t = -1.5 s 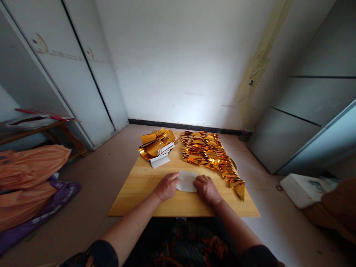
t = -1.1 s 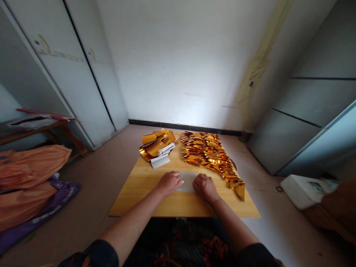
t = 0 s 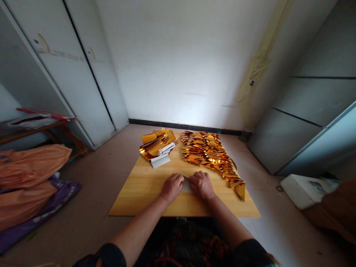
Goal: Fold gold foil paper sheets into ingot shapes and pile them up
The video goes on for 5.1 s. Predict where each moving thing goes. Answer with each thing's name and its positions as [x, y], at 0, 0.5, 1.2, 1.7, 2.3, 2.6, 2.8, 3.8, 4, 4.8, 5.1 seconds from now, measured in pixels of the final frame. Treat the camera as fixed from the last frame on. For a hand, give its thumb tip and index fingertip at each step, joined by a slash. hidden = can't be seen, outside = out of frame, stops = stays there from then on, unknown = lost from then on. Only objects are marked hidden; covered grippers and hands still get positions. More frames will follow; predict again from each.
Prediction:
left hand: [179, 182]/[183, 184] [182, 182]/[186, 180] [183, 183]/[183, 186] [182, 191]/[187, 184] [185, 193]/[187, 186] [184, 193]/[187, 186] [184, 192]/[187, 185] [187, 192]/[188, 184] [188, 191]/[188, 185] [187, 190]/[189, 189] [185, 193]/[190, 190]
right hand: [192, 183]/[189, 180] [190, 183]/[189, 182] [195, 191]/[192, 187] [196, 195]/[193, 187] [196, 191]/[193, 187] [204, 184]/[200, 181] [200, 187]/[196, 186] [193, 192]/[191, 184] [193, 191]/[191, 184] [196, 188]/[194, 188] [194, 185]/[194, 187]

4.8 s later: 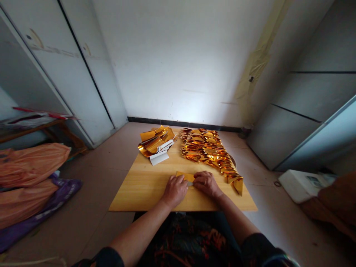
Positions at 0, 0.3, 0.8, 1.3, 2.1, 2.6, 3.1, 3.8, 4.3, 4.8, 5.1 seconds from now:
left hand: [186, 186]/[187, 185] [184, 189]/[188, 186] [184, 190]/[187, 188] [185, 190]/[189, 186] [186, 188]/[187, 187] [181, 180]/[182, 183] [183, 185]/[184, 185] [183, 181]/[182, 185] [182, 183]/[183, 186] [178, 187]/[184, 188] [178, 188]/[184, 187]
right hand: [194, 184]/[193, 184] [193, 181]/[193, 183] [192, 180]/[193, 181] [193, 180]/[192, 180] [192, 179]/[192, 179] [188, 186]/[184, 187] [189, 184]/[187, 185] [190, 185]/[187, 184] [189, 183]/[186, 183] [186, 179]/[188, 180] [185, 177]/[187, 179]

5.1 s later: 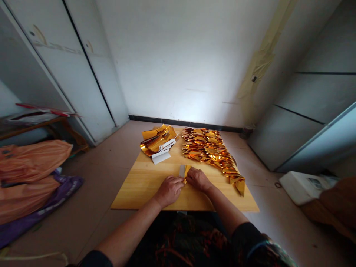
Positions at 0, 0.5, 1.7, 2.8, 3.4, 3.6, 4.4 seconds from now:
left hand: [180, 187]/[186, 187] [179, 189]/[186, 186] [181, 188]/[187, 185] [178, 176]/[178, 180] [182, 183]/[182, 181] stops
right hand: [187, 177]/[188, 178] [186, 177]/[188, 178] [189, 178]/[187, 177] [185, 184]/[186, 186] [190, 182]/[189, 182] stops

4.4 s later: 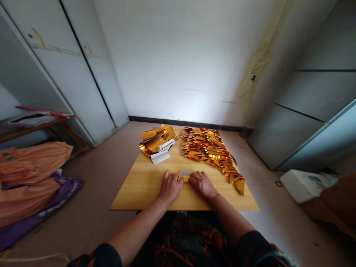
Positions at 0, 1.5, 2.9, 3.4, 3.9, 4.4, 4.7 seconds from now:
right hand: [190, 181]/[191, 183] [190, 184]/[189, 180] [190, 179]/[189, 179] [190, 177]/[191, 178] [189, 177]/[190, 177] [193, 175]/[190, 174] [189, 179]/[188, 180]

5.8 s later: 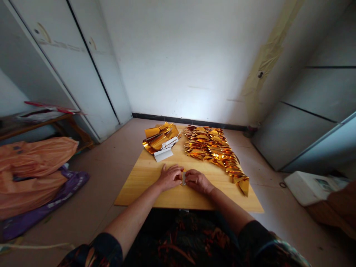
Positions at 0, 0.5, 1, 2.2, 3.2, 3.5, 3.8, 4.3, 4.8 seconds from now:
right hand: [186, 182]/[184, 184] [188, 181]/[183, 181] [184, 183]/[182, 183] [182, 179]/[185, 180] [183, 178]/[185, 179] [187, 177]/[185, 179] [185, 180]/[183, 181] [186, 185]/[188, 182] [192, 178]/[191, 180]

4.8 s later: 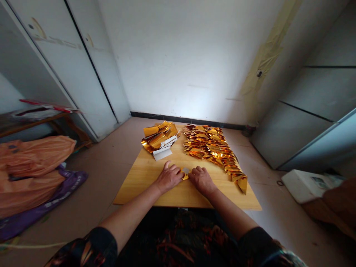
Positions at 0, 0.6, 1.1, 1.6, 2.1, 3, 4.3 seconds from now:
left hand: [182, 177]/[184, 177] [182, 174]/[182, 177] [182, 177]/[182, 176] [180, 176]/[184, 176] [182, 173]/[182, 175] [179, 169]/[184, 164] [180, 171]/[184, 171]
right hand: [191, 177]/[191, 178] [190, 178]/[190, 179] [191, 176]/[191, 178] [193, 176]/[192, 177] [194, 173]/[193, 175] [195, 171]/[194, 172] [194, 170]/[195, 172]

